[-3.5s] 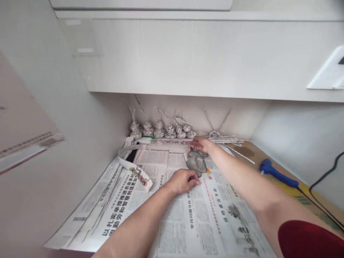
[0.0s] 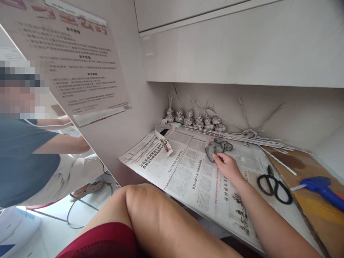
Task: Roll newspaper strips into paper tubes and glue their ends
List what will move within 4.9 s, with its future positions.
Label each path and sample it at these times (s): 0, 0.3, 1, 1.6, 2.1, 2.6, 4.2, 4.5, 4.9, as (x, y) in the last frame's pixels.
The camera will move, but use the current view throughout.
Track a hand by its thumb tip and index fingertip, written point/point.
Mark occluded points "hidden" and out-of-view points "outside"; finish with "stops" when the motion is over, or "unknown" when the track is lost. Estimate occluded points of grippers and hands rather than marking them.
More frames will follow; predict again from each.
long newspaper strip: (163, 141) (163, 141) (200, 161) (210, 164) (209, 164) (205, 173) (166, 192) (170, 193) (182, 188)
right hand: (215, 155)/(215, 161) (215, 155)/(215, 161) (214, 153)/(204, 161) (232, 147)/(225, 144) (229, 147)/(227, 146) (220, 151)/(220, 147) (208, 159)/(204, 162) (208, 159)/(206, 163) (209, 159)/(211, 164)

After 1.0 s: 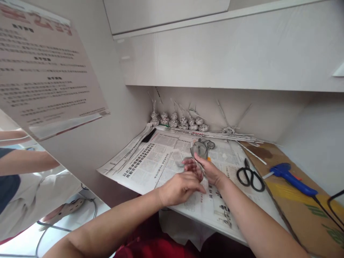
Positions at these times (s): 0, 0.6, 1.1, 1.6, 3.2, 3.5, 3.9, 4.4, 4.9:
long newspaper strip: (185, 162) (198, 163) (197, 164) (194, 174) (158, 198) (162, 198) (174, 187) (180, 181) (178, 184)
left hand: (197, 187)/(205, 192) (190, 178)/(188, 170) (187, 173)/(185, 167) (194, 163)/(193, 162) unknown
right hand: (195, 153)/(187, 163) (210, 145)/(205, 143) (208, 146)/(207, 145) (200, 151)/(201, 147) (191, 160)/(188, 163) (191, 159)/(190, 164) (192, 159)/(194, 164) stops

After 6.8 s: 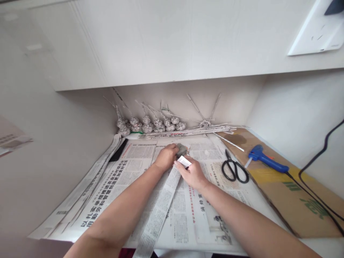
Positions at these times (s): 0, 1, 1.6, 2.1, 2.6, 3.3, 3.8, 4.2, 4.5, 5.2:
left hand: (176, 155)/(179, 156) (174, 155)/(177, 156) (178, 160)/(184, 153) (177, 144)/(179, 146) (183, 156)/(182, 150) (177, 155)/(179, 156) (178, 157)/(181, 158) (178, 157)/(183, 159) stops
right hand: (178, 163)/(178, 166) (180, 161)/(177, 161) (183, 157)/(180, 156) (183, 157)/(184, 162) (181, 161)/(178, 162) (188, 151)/(187, 145) (185, 150)/(185, 152) (186, 149)/(187, 151) (184, 148)/(187, 150) (189, 154)/(187, 141)

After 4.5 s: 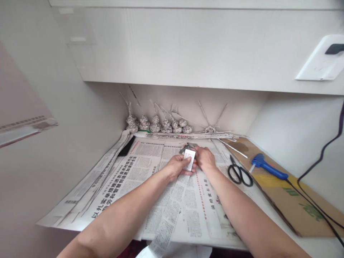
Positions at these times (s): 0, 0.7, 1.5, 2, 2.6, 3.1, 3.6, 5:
left hand: (193, 158)/(195, 160) (192, 157)/(195, 160) (189, 152)/(192, 155) (192, 155)/(195, 158) (198, 160)/(199, 166) stops
right hand: (193, 149)/(195, 152) (198, 156)/(197, 143) (190, 169)/(194, 168) (205, 154)/(204, 151) (198, 160)/(194, 160) (199, 158)/(196, 162) (198, 158)/(195, 160) (198, 159)/(197, 163)

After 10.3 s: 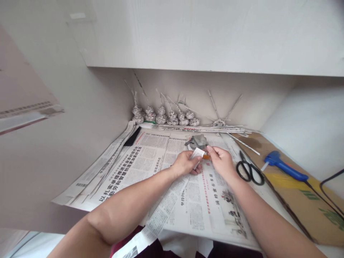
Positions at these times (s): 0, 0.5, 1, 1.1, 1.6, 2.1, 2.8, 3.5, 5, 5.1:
left hand: (204, 156)/(201, 161) (202, 152)/(201, 155) (200, 149)/(200, 155) (200, 149)/(200, 155) (202, 151)/(201, 156) (203, 154)/(202, 159) (204, 155)/(203, 159) (205, 157)/(202, 160) (202, 152)/(203, 160) (202, 152)/(202, 160)
right hand: (208, 148)/(204, 152) (199, 148)/(198, 147) (200, 149)/(199, 148) (201, 150)/(198, 144) (204, 152)/(199, 149) (202, 152)/(200, 155) (203, 151)/(202, 155) (202, 153)/(202, 157) (204, 152)/(199, 154) (203, 152)/(200, 154)

